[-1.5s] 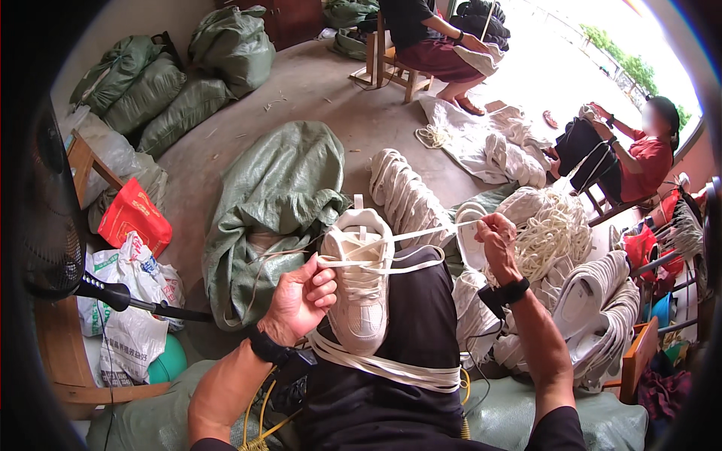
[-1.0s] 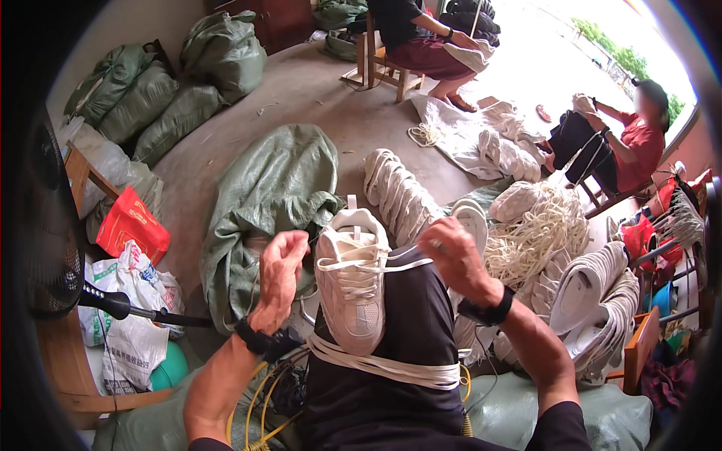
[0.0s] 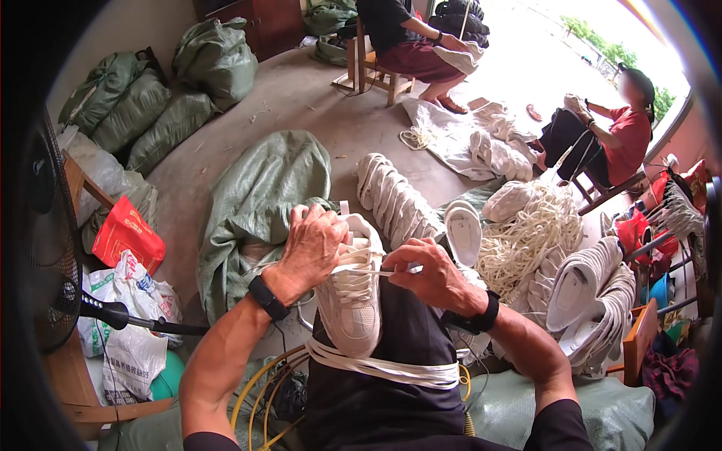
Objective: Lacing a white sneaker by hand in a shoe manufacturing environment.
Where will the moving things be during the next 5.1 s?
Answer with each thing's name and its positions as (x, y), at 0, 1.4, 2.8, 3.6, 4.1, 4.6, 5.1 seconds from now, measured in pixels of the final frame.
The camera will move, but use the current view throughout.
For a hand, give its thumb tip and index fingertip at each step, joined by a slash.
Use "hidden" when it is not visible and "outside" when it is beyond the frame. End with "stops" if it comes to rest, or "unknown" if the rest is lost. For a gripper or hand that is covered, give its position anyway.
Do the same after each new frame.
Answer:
left hand: (346, 248)/(342, 241) (183, 240)/(191, 220) (219, 242)/(223, 246) (278, 245)/(284, 253) (290, 251)/(297, 258) (294, 253)/(301, 261) (300, 255)/(307, 262)
right hand: (395, 279)/(391, 269) (369, 259)/(371, 253) (473, 203)/(465, 206) (390, 261)/(392, 257) (389, 261)/(391, 256) (386, 251)/(385, 248) (377, 249)/(377, 243)

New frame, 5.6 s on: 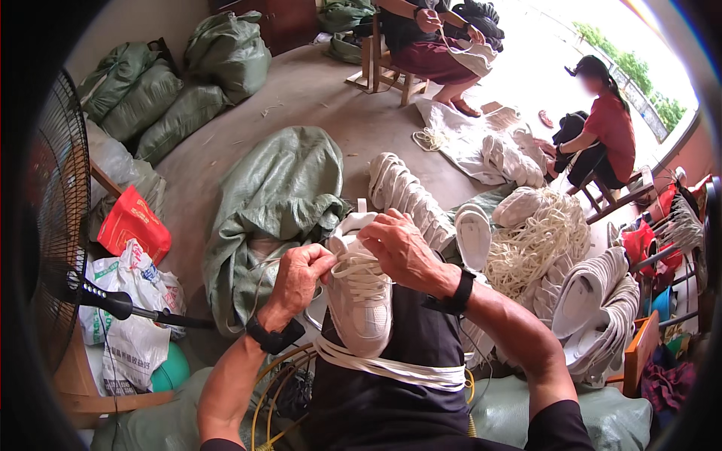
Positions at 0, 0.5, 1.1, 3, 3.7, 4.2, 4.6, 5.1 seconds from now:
white sneaker upper: (360, 284) (359, 285) (358, 286) (363, 284) (364, 284) (361, 285) (361, 282) (395, 276)
white shoelace: (359, 269) (357, 271) (358, 273) (376, 274) (376, 255) (371, 267) (366, 264) (427, 257)
left hand: (333, 258)/(333, 270) (336, 261)/(335, 274) (338, 258)/(332, 266) (374, 272)/(373, 263) (371, 275)/(365, 273) (365, 265)/(363, 253) (323, 255)/(338, 258) (351, 262)/(367, 252)
right hand: (369, 243)/(366, 239) (358, 251)/(355, 248) (355, 252)/(350, 248) (374, 247)/(384, 249) (416, 190)/(425, 202) (386, 233)/(396, 230) (392, 244)/(395, 235) (417, 250)/(408, 224)

